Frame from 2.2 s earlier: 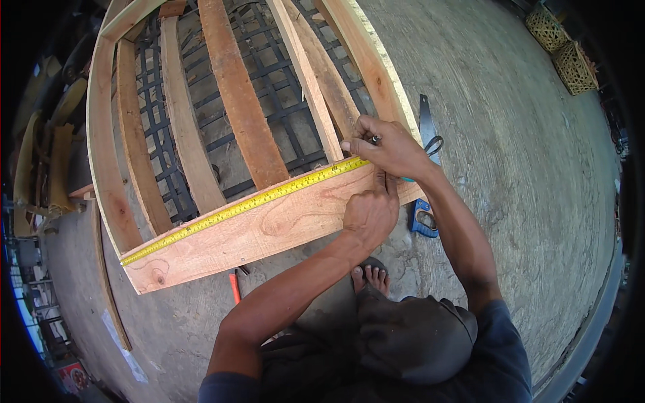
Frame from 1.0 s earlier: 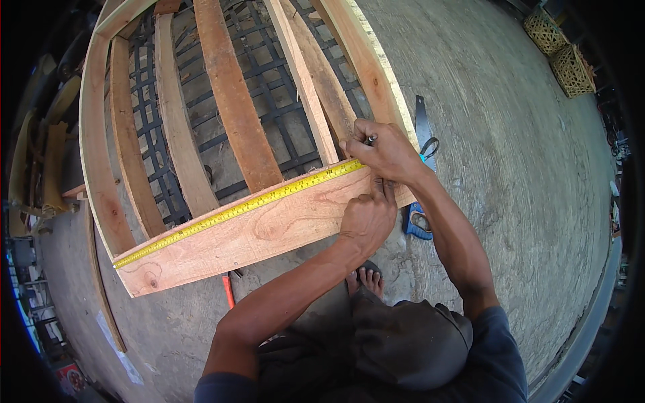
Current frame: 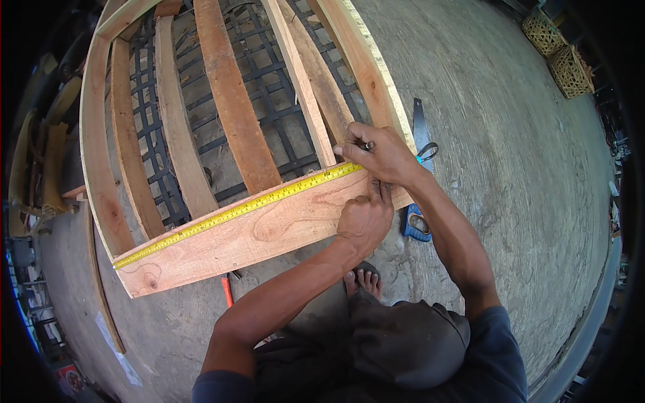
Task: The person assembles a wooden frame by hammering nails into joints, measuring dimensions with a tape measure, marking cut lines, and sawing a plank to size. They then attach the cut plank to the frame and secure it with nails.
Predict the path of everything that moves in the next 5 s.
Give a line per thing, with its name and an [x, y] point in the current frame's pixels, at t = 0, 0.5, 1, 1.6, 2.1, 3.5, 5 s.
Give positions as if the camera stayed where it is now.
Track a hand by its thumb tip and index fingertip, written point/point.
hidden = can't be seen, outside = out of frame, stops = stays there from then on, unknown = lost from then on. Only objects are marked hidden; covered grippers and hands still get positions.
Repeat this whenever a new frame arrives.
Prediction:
teal and pink tape measure: [399, 181] [391, 181] [343, 283] [309, 273] [317, 281] stops
blue-handled hand saw: [423, 155] [423, 155] [423, 155] [445, 186] [381, 210] [348, 199] [452, 213]
short black pencil: [366, 146] [408, 209] [356, 282] hidden hidden [391, 186] hidden
left hand: [378, 206]/[377, 181] [344, 202]/[346, 182] [310, 291]/[305, 288] [297, 280]/[294, 275] [343, 233]/[337, 233] [337, 208]/[336, 184] [324, 161]/[320, 168]
right hand: [342, 149]/[356, 150] [387, 176]/[386, 172] [346, 270]/[347, 267] [435, 219]/[435, 221] [413, 279]/[393, 283] [358, 173]/[361, 169] [432, 223]/[450, 211]

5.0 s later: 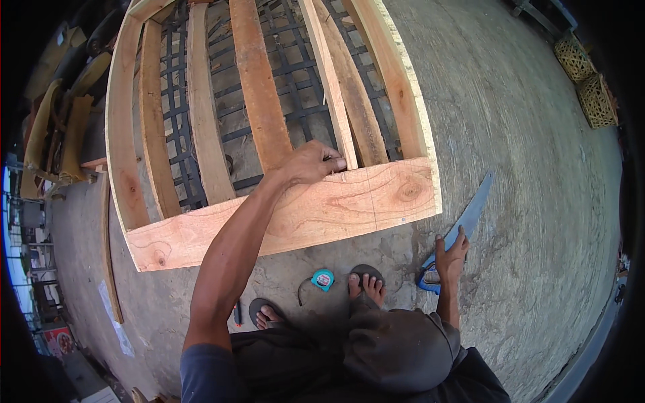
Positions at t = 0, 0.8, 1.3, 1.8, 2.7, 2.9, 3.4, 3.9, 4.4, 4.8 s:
long pale wooden plank: [329, 76] [322, 66] [316, 55] [347, 87] [339, 72] [339, 73] [331, 38] [325, 33] stops
left hand: [344, 162]/[339, 169] [270, 162]/[255, 185] [334, 131]/[345, 140] [351, 132]/[362, 142] [378, 143]/[353, 148] [373, 147]/[348, 155] [375, 147]/[349, 154] [283, 190]/[270, 205] [281, 269]/[270, 274] [293, 268]/[293, 258]
right hand: [443, 237]/[462, 228] [479, 161]/[454, 151] [442, 149]/[412, 145] [445, 154]/[422, 152] [424, 159]/[424, 150] [424, 161]/[423, 153] [422, 161]/[424, 151] [378, 263]/[377, 251] [315, 295]/[307, 276] [312, 264]/[306, 278]

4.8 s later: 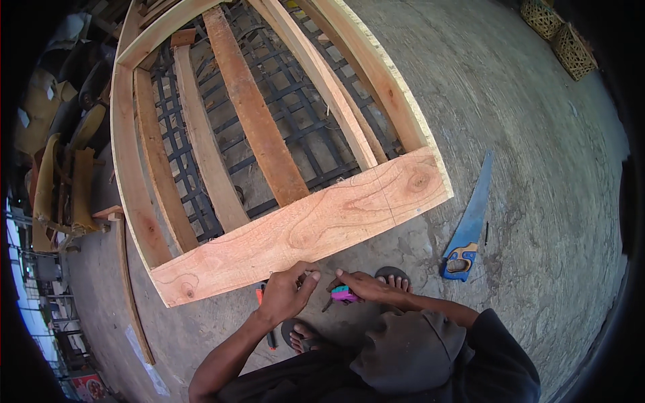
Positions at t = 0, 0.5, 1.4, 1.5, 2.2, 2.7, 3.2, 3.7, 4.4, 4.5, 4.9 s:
teal and pink tape measure: [344, 294] [346, 302] [362, 300] [371, 278] [347, 229] [349, 228] [427, 188] [425, 187] [426, 188] [423, 188] [369, 276]
left hand: [317, 281]/[315, 271] [339, 302]/[332, 292] [211, 249]/[204, 244] [156, 256]/[152, 254] [156, 291]/[161, 288] [156, 295]/[158, 294] [154, 295]/[161, 297] [154, 294]/[163, 300] [154, 294]/[162, 298] [153, 294]/[161, 298] [148, 304]/[156, 305]
right hand: [334, 275]/[332, 291] [340, 319]/[341, 291] [362, 314]/[337, 285] [372, 290]/[352, 264] [339, 234]/[340, 226] [352, 225]/[360, 220] [427, 188]/[434, 182] [427, 186]/[434, 182] [428, 186]/[434, 180] [427, 188]/[433, 181] [374, 275]/[376, 269]

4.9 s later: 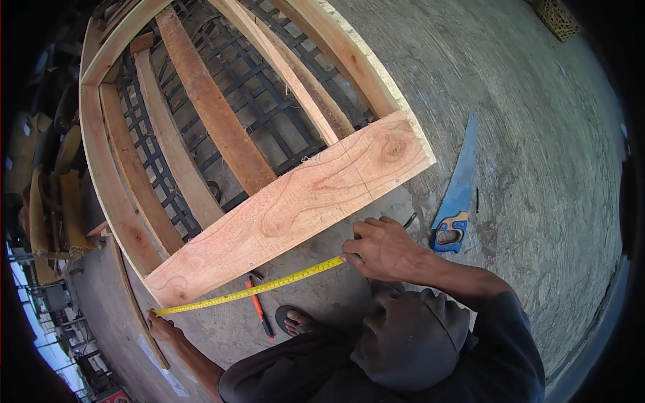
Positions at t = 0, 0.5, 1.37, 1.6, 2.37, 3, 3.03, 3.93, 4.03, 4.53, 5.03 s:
teal and pink tape measure: [353, 257] [358, 254] [348, 272] [345, 278] stops
orange-handled claw hammer: [256, 301] [252, 300] [338, 281] [418, 227] [449, 181] [380, 176] stops
bunch of steel nails: hidden hidden hidden hidden hidden hidden hidden [305, 180] [305, 187] [288, 174] [296, 199]
steel nail: hidden hidden hidden hidden hidden hidden hidden [314, 162] [324, 159] [292, 164] [312, 170]
left hand: [148, 310]/[155, 310] [255, 307]/[248, 312] [332, 298]/[322, 297] [332, 184]/[318, 192] [321, 150]/[305, 166] [312, 146]/[302, 165] [310, 147]/[300, 166] [299, 147]/[304, 143] [305, 150]/[308, 146] [296, 173]/[294, 161] [306, 162]/[305, 155]
right hand: [352, 258]/[354, 251] [351, 256]/[353, 253] [335, 276]/[328, 278] [407, 224]/[399, 227] [445, 182]/[441, 175] [382, 184]/[392, 178] [381, 184]/[391, 179] [375, 187]/[386, 180] stops

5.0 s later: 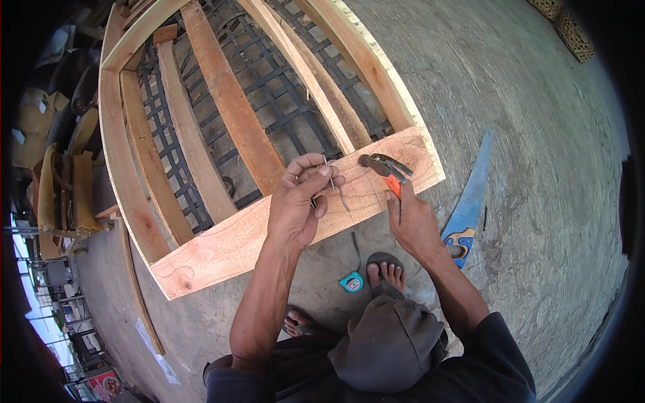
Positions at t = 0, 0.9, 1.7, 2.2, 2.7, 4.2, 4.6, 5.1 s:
orange-handled claw hammer: [395, 187] [394, 191] [407, 204] [408, 198] [419, 195] [439, 227] [403, 202] [489, 256]
steel nail: [330, 175] [345, 156] [347, 162] [357, 162] [352, 163] stops
left hand: [325, 168]/[324, 161] [343, 160]/[346, 155] [346, 168]/[352, 156] [349, 170]/[355, 160] [344, 159]/[342, 154] [347, 164]/[350, 164] [342, 164]/[345, 166] [331, 167]/[340, 165]
right hand: [389, 196]/[400, 191] [388, 197]/[400, 196] [404, 220]/[407, 193] [408, 213]/[410, 191] [416, 209]/[418, 195] [405, 220]/[415, 212] [402, 227]/[416, 224] [442, 252]/[439, 229]

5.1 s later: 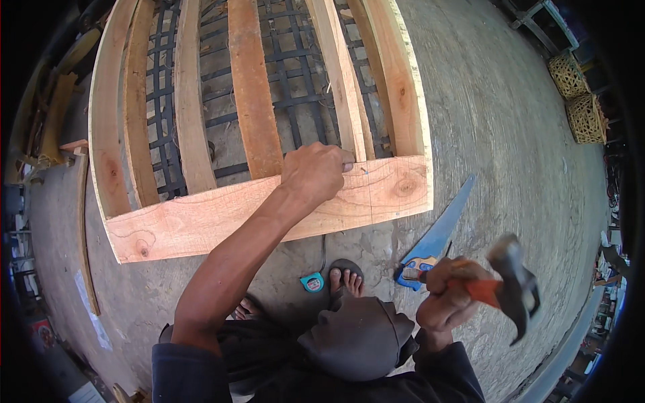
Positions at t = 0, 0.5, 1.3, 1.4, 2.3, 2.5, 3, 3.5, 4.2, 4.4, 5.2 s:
orange-handled claw hammer: [478, 290] [404, 207] [413, 227] [438, 224] [475, 287] [430, 220] [417, 239] [372, 245] [396, 248] [398, 250] [428, 226]
bunch of steel nails: hidden hidden hidden hidden hidden hidden hidden [321, 181] [365, 259] [361, 255] hidden
steel nail: hidden hidden hidden hidden hidden hidden hidden hidden [371, 245] [371, 244] [355, 226]
left hand: [340, 166]/[347, 167] [347, 168]/[348, 170] [323, 144]/[320, 144] [320, 150]/[315, 151] [325, 141]/[316, 148] [318, 138]/[310, 145] [321, 139]/[309, 147] [337, 175]/[336, 168] [373, 224]/[380, 215] [363, 219]/[376, 217] [363, 239]/[378, 230]
right hand: [441, 278]/[437, 257] [403, 231]/[410, 232] [408, 238]/[414, 236] [427, 232]/[424, 237] [415, 241]/[417, 243] [398, 220]/[410, 231] [388, 222]/[399, 220] [365, 251]/[362, 254] [374, 253]/[372, 249] [383, 249]/[379, 245] [415, 230]/[403, 234]

